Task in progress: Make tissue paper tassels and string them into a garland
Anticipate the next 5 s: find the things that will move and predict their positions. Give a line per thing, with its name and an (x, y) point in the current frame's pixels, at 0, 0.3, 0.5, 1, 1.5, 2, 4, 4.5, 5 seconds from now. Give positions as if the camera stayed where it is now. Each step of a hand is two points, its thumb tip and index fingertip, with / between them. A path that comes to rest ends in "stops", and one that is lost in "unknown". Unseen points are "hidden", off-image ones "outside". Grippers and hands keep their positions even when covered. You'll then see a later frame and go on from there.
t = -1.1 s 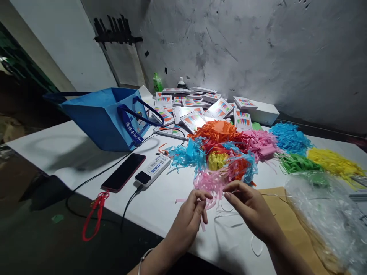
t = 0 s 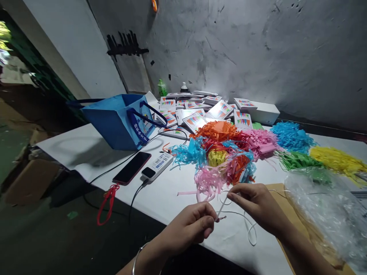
thin white ribbon string: (225, 203) (229, 209) (226, 215) (233, 215) (239, 227) (243, 220) (225, 195) (226, 192) hidden
light pink tissue tassel: (209, 182) (209, 182) (209, 182) (209, 182) (209, 182) (209, 182) hidden (189, 180) (189, 180)
yellow tissue tassel: (217, 157) (217, 157) (217, 157) (217, 157) (217, 157) (217, 157) (217, 157) (217, 161) (190, 147)
red-orange and pink tassel bunch: (239, 167) (239, 167) (239, 167) (239, 167) (239, 167) (239, 167) (238, 167) (239, 173) (255, 171)
light green tissue tassel: hidden hidden hidden hidden hidden hidden hidden (225, 178) (212, 160)
left hand: (217, 218)/(215, 223) (222, 225)/(221, 217) (224, 228)/(226, 219) (231, 217)/(228, 219) (237, 234)/(235, 233) (243, 252)/(245, 233) unknown
right hand: (227, 195)/(228, 202) (232, 200)/(233, 208) (229, 205)/(230, 215) (243, 237)/(234, 227) (257, 222)/(258, 242) (257, 212)/(255, 219) (232, 185)/(230, 189) (242, 161)/(242, 167) (215, 169)/(214, 171)

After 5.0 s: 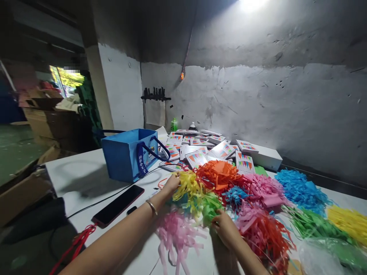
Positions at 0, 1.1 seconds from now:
yellow tissue tassel: (189, 189) (183, 217)
light green tissue tassel: (211, 208) outside
left hand: (186, 171)/(186, 170) outside
right hand: (212, 222)/(212, 225) outside

